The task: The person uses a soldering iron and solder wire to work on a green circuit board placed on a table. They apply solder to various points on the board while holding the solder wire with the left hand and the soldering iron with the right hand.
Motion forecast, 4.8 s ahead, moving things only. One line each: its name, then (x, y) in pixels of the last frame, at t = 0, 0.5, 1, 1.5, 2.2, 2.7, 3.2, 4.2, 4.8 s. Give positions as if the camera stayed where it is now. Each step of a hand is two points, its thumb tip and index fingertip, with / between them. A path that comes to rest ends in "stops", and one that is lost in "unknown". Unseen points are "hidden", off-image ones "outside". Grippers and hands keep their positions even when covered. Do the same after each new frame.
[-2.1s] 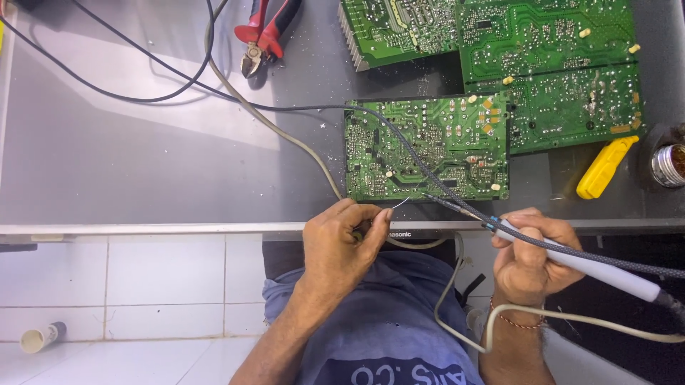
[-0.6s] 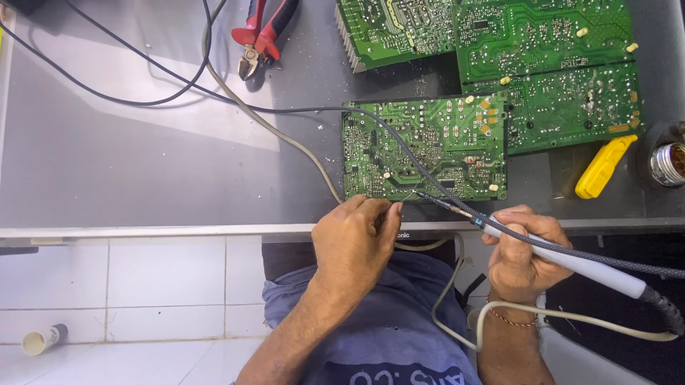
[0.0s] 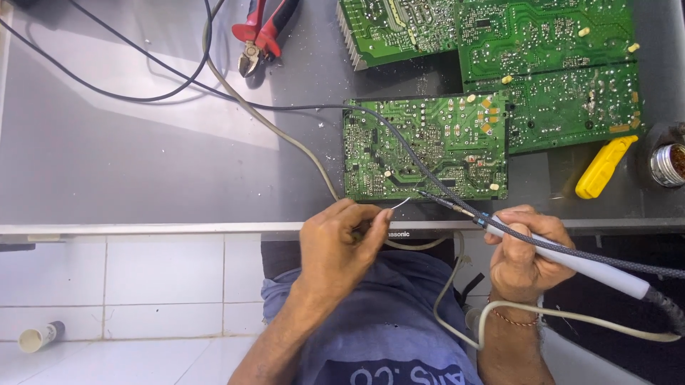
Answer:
soldering iron with grey handle: (544, 247) (553, 249) (505, 236) (500, 235) stops
solder wire: (394, 207) (350, 206) (344, 207) (351, 204) stops
left hand: (390, 214)/(384, 216) (339, 212)/(343, 218) (334, 214)/(338, 210) (342, 211)/(345, 209) stops
right hand: (512, 226)/(509, 224) (530, 233)/(523, 230) (473, 216)/(472, 215) (466, 219)/(468, 214) (463, 218)/(464, 212) stops

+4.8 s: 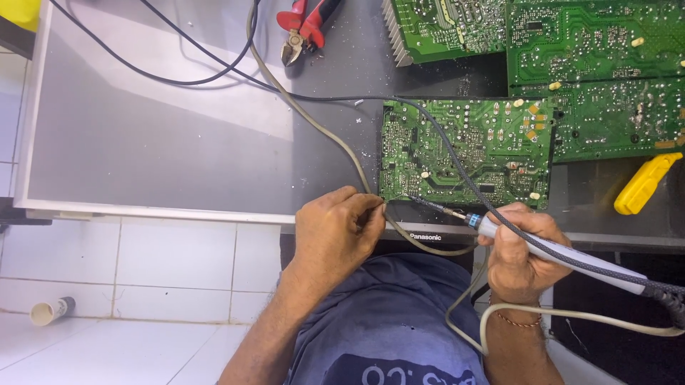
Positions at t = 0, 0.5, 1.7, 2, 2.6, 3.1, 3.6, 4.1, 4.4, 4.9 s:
soldering iron with grey handle: (538, 246) (539, 246) (545, 245) (542, 241) (534, 241) (536, 243) (532, 244) (532, 246) (540, 251) (558, 241)
right hand: (505, 225)/(502, 221) (506, 224)/(505, 220) (511, 225)/(509, 220) (507, 221)/(505, 216) (501, 219)/(499, 214) (504, 221)/(501, 216) (500, 222)/(497, 214) (499, 223)/(495, 214) (505, 229)/(503, 220) (525, 221)/(518, 219)

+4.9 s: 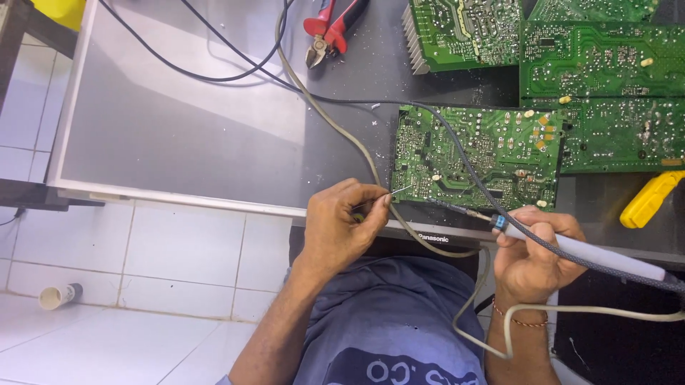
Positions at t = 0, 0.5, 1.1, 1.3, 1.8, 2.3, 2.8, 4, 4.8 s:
soldering iron with grey handle: (565, 246) (535, 240) (546, 235) stops
solder wire: (395, 192) (400, 192) (402, 185) (403, 185) (404, 185) stops
left hand: (387, 198)/(389, 200) (391, 199)/(391, 196) (392, 190)/(394, 190) (393, 191)/(394, 191) (394, 190)/(395, 193) (395, 190)/(395, 191) (394, 189)/(395, 189) stops
right hand: (533, 225)/(526, 224) (507, 217)/(504, 214) (521, 213)/(516, 221) (521, 212)/(516, 217) (512, 212)/(514, 221) (512, 210)/(513, 219) (511, 211)/(514, 220) (512, 212)/(516, 221) (518, 210)/(517, 216)

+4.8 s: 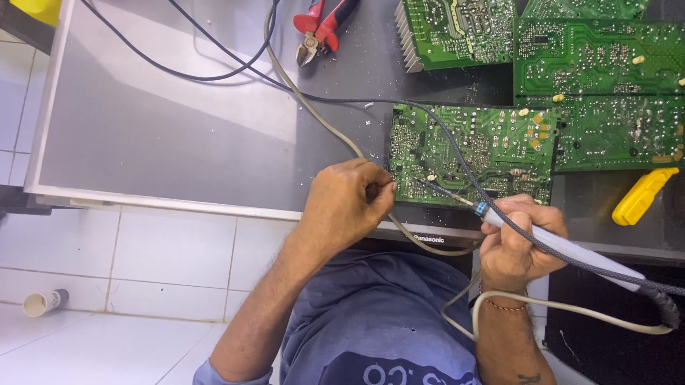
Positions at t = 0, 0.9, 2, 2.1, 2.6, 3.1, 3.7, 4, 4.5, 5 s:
soldering iron with grey handle: (541, 236) (534, 232) (531, 233) stops
right hand: (512, 211)/(512, 217) (505, 209)/(504, 216) (502, 210)/(503, 216) (501, 209)/(501, 216) (499, 208)/(495, 207) stops

